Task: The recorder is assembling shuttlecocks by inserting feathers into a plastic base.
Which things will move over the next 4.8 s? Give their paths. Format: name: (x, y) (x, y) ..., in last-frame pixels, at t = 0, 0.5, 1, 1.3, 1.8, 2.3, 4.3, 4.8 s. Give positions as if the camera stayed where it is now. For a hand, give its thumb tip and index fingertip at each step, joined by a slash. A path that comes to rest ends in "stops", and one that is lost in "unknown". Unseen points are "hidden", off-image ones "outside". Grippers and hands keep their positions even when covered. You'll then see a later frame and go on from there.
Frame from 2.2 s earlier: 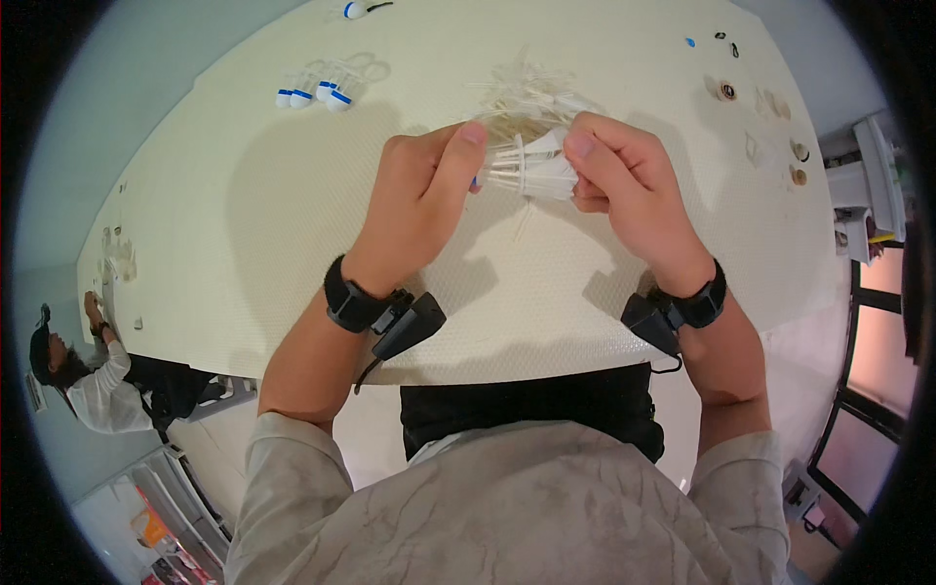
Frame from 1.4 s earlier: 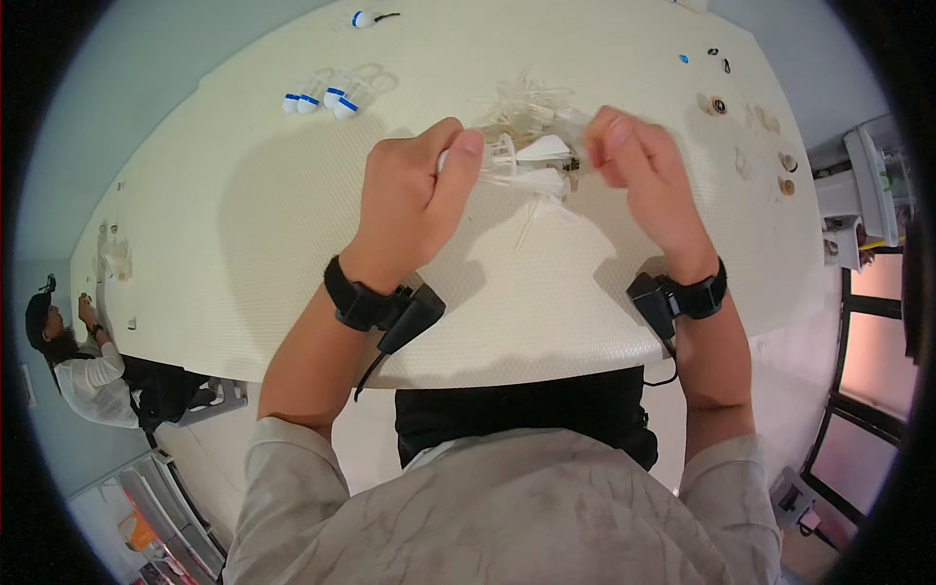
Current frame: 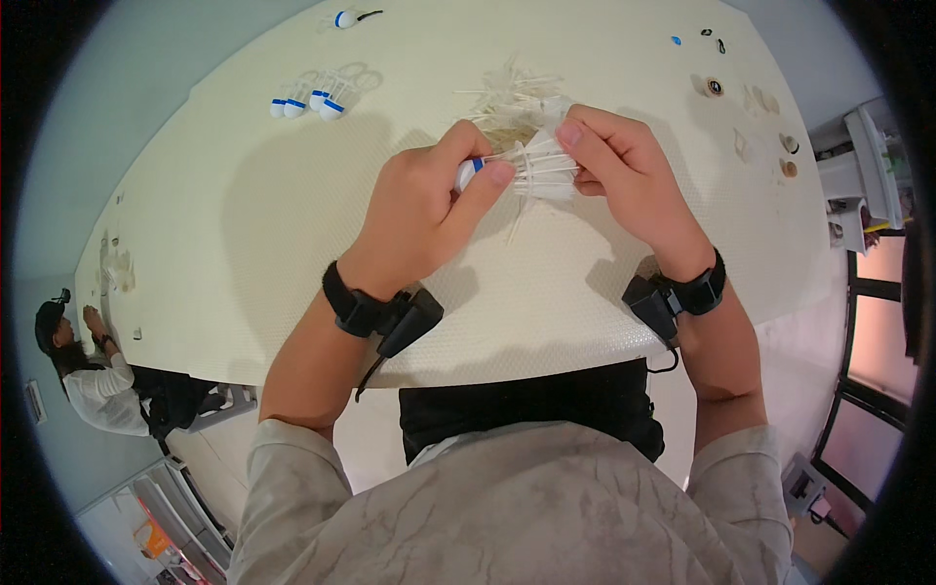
white shuttlecock with blue band: (515, 170) (484, 154) (505, 172) (514, 179) (483, 154) (507, 171) (349, 112) (349, 112)
white shuttlecock with blue band: hidden hidden hidden hidden hidden hidden outside (515, 152)
left hand: (507, 170)/(480, 168) (452, 131)/(436, 151) (484, 152)/(463, 165) (491, 163)/(471, 168) (425, 107)/(441, 162) (470, 128)/(466, 181) (417, 143)/(407, 116) (520, 188)/(509, 186)
right hand: (560, 127)/(564, 164) (608, 88)/(611, 127) (544, 150)/(557, 181) (548, 154)/(564, 187) (573, 108)/(593, 131) (543, 157)/(556, 177) outside (565, 163)/(558, 122)

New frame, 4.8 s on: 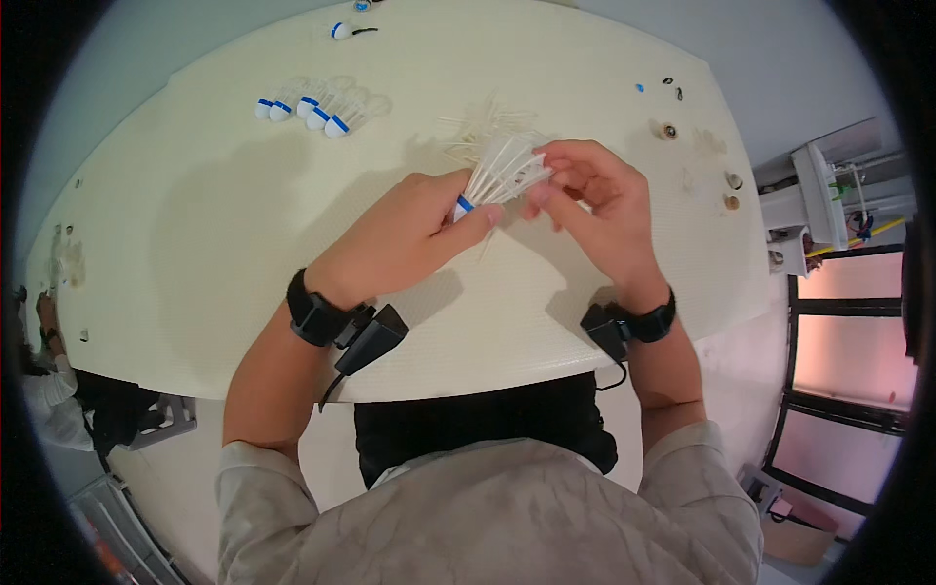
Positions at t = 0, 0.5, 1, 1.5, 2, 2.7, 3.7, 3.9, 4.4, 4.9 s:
white shuttlecock with blue band: (497, 178) (493, 197) (480, 187) (488, 202) (500, 211) (504, 203) (508, 221) (480, 205) (488, 207) (500, 209)
white feather: hidden (526, 189) (559, 159) hidden hidden hidden hidden hidden hidden hidden
small bunch of white feathers: hidden hidden hidden hidden hidden hidden (534, 203) (553, 180) hidden hidden
left hand: (500, 212)/(486, 210) (491, 224)/(473, 212) (478, 215)/(464, 203) (488, 227)/(469, 206) (492, 241)/(478, 200) (481, 204)/(440, 240) (495, 200)/(445, 243) (469, 239)/(449, 192) (465, 161)/(440, 219) (487, 190)/(454, 215)
right hand: (541, 192)/(538, 155) (549, 177)/(553, 175) (584, 149)/(575, 151) (555, 174)/(552, 183) (541, 195)/(549, 210) (574, 150)/(584, 181) (542, 188)/(550, 207) (579, 159)/(574, 182) (558, 168)/(552, 181) (533, 197)/(546, 212)

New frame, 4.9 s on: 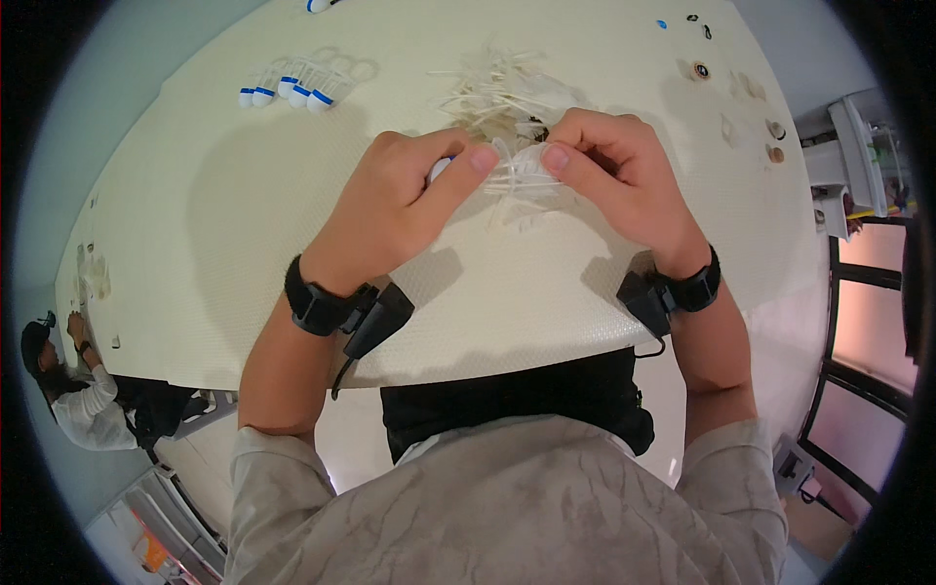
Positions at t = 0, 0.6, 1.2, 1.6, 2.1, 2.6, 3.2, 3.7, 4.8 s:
white shuttlecock with blue band: (506, 170) (482, 149) (501, 166) (505, 152) (506, 149) (476, 144) (501, 165) (509, 175) (510, 158)
left hand: (487, 149)/(457, 180) (446, 112)/(427, 161) (464, 114)/(453, 171) (477, 127)/(470, 158) (473, 120)/(459, 169) (431, 92)/(417, 167) (472, 112)/(470, 173) (491, 148)/(466, 164) (488, 133)/(470, 169)
right hand: (543, 153)/(562, 169) (584, 96)/(583, 113) (546, 146)/(554, 159) (550, 129)/(557, 150) (557, 118)/(561, 142) (582, 81)/(585, 103) (533, 149)/(545, 168) (534, 158)/(552, 182) (538, 143)/(547, 163)

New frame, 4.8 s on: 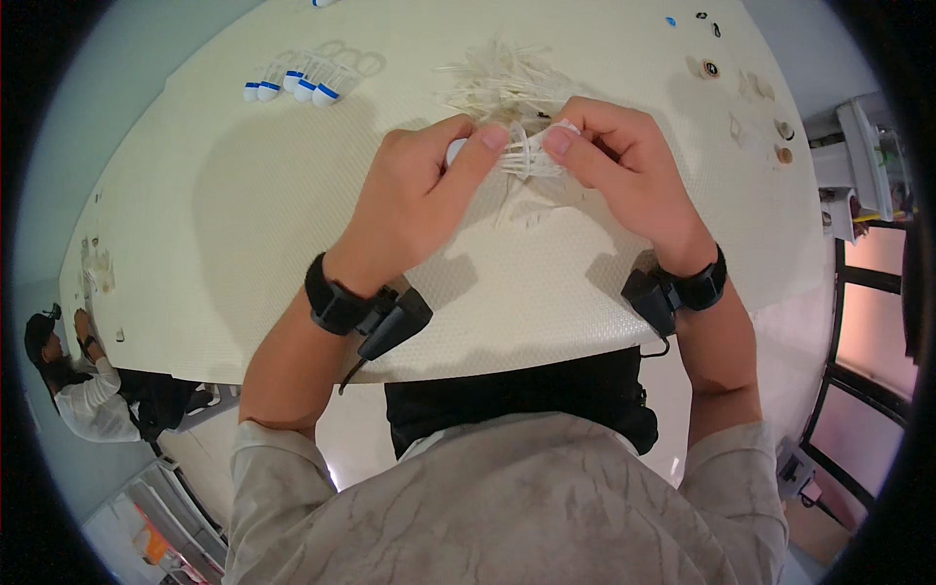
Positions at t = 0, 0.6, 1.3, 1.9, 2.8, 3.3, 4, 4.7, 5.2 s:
white shuttlecock with blue band: (328, 91) (328, 91) (328, 91) (328, 91) (328, 91) (328, 91) (328, 91) (318, 113) (292, 86)
white shuttlecock with blue band: (515, 152) (478, 128) (445, 124) (314, 70) (487, 93) (444, 132) (476, 89) (235, 115) (346, 121)
blue-banded shuttlecock base: (306, 86) (306, 86) (306, 86) hidden hidden (429, 81) (442, 110) (223, 151) (303, 163)
left hand: (493, 127)/(475, 163) (440, 83)/(438, 154) (434, 90)/(430, 151) (320, 52)/(335, 59) (365, 86)/(344, 73) (415, 75)/(441, 81) (474, 113)/(476, 76) (209, 73)/(251, 93) (346, 63)/(378, 112)
right hand: (544, 137)/(553, 158) (585, 81)/(607, 115) (578, 113)/(578, 125) (605, 77)/(594, 65) (483, 106)/(483, 41) (448, 154)/(450, 85) (485, 87)/(487, 41) (361, 108)/(335, 55) (342, 33)/(336, 29)

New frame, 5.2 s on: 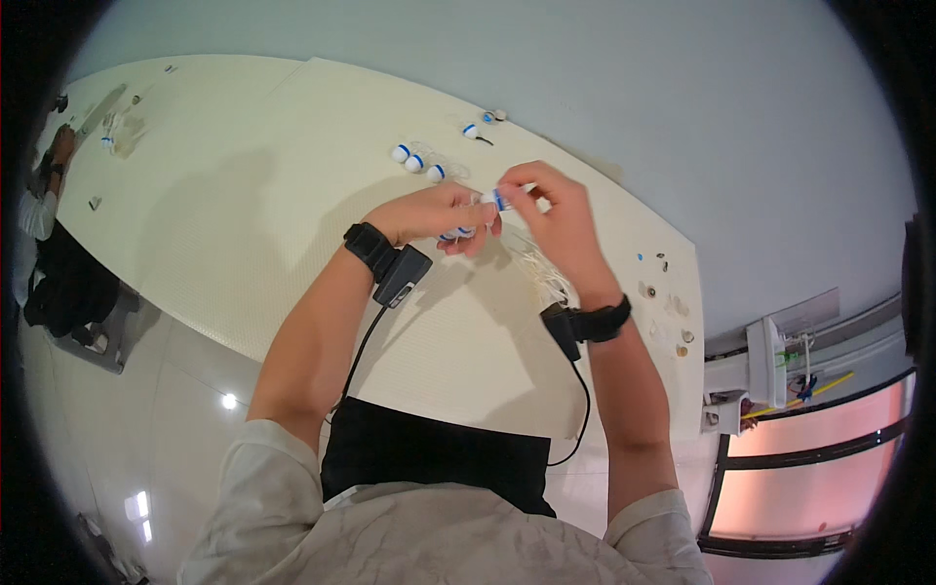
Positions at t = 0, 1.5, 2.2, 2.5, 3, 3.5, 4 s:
white shuttlecock with blue band: (499, 199) (460, 219) (447, 199) (448, 206) (448, 214) (438, 187) (455, 201)
white shuttlecock with blue band: (467, 228) (452, 228) (442, 215) (441, 222) (440, 231) (427, 213) (440, 222)
blue-banded shuttlecock base: (402, 152) (402, 152) (402, 152) (402, 152) (402, 152) (444, 99) (483, 157)
blue-banded shuttlecock base: (415, 162) (415, 162) (473, 155) (470, 168) (471, 187) (452, 152) (474, 174)
blue-banded shuttlecock base: (437, 173) (486, 210) (468, 186) (467, 193) (467, 211) (443, 181) (460, 195)
blue-banded shuttlecock base: (449, 235) (431, 236) (426, 228) (427, 233) (424, 244) (426, 229) (432, 239)
left hand: (502, 201)/(480, 236) (492, 176)/(502, 207) (463, 152)/(483, 185) (463, 141)/(491, 180) (476, 158)/(498, 195) (437, 129)/(474, 158) (462, 147)/(491, 177)
right hand: (511, 184)/(509, 178) (488, 142)/(484, 135) (505, 130)/(502, 127) (497, 151)/(494, 148) (449, 144)/(447, 123) (452, 101)/(451, 84) (500, 131)/(491, 120)

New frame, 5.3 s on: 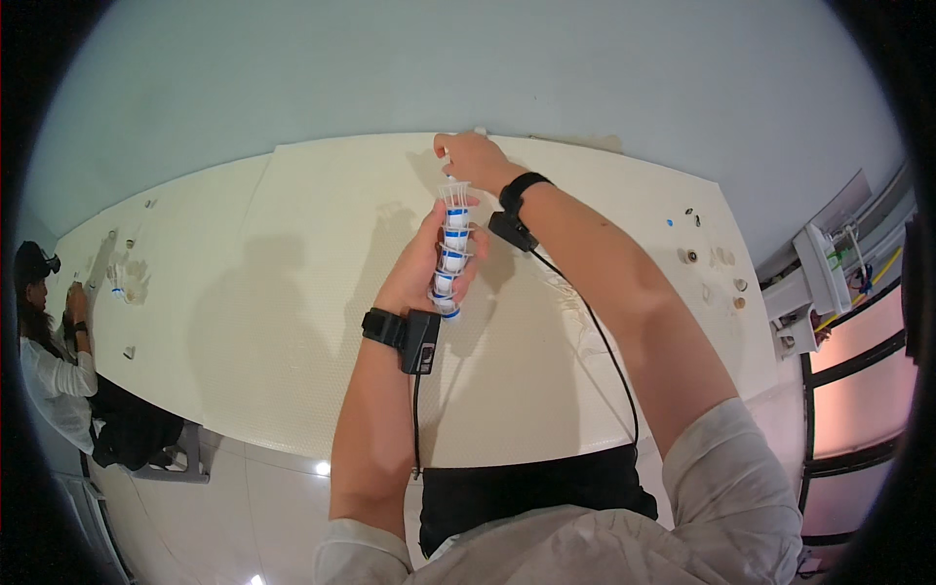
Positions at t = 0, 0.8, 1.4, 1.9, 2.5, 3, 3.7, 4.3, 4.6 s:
white shuttlecock with blue band: (450, 268) (490, 311) (480, 319) (481, 319) (483, 319) (482, 316) (476, 311) (487, 318) (489, 323)
white shuttlecock with blue band: (445, 288) (479, 326) (471, 335) (471, 333) (471, 329) (471, 325) (465, 321) (474, 326) (476, 331)
blue-banded shuttlecock base: (456, 209) (587, 277) (600, 273) (616, 281) (604, 290) (671, 253) (665, 219) (656, 267) (626, 284)
blue-banded shuttlecock base: (456, 233) (511, 285) (505, 290) (507, 293) (508, 303) (506, 302) (501, 295) (509, 305) (517, 308)
blue-banded shuttlecock base: (453, 252) (499, 299) (491, 304) (492, 307) (492, 311) (489, 310) (483, 304) (494, 312) (498, 317)
blue-banded shuttlecock base: (448, 309) (471, 342) (466, 350) (467, 350) (460, 337) (459, 336) (456, 333) (462, 336) (467, 341)
blue-banded shuttlecock cork: (446, 158) (532, 253) (529, 257) (534, 261) (550, 277) (562, 236) (647, 193) (629, 200) (629, 200)
white plastic feather-holder cage: hidden (558, 238) (616, 212) (645, 233) stops
left hand: (437, 194)/(478, 201) (515, 236)/(534, 260) (513, 247)/(530, 268) (514, 248)/(532, 274) (526, 263)/(524, 290) (526, 262)/(530, 282) (519, 254)/(522, 275) (529, 271)/(531, 285) (533, 277)/(538, 289)
right hand: (446, 165)/(437, 146) (545, 236)/(529, 233) (604, 208)/(595, 199) (598, 218)/(605, 194) (552, 281)/(546, 255) (567, 255)/(564, 223) (638, 198)/(640, 188) (574, 264)/(579, 239) (558, 283)/(555, 268)

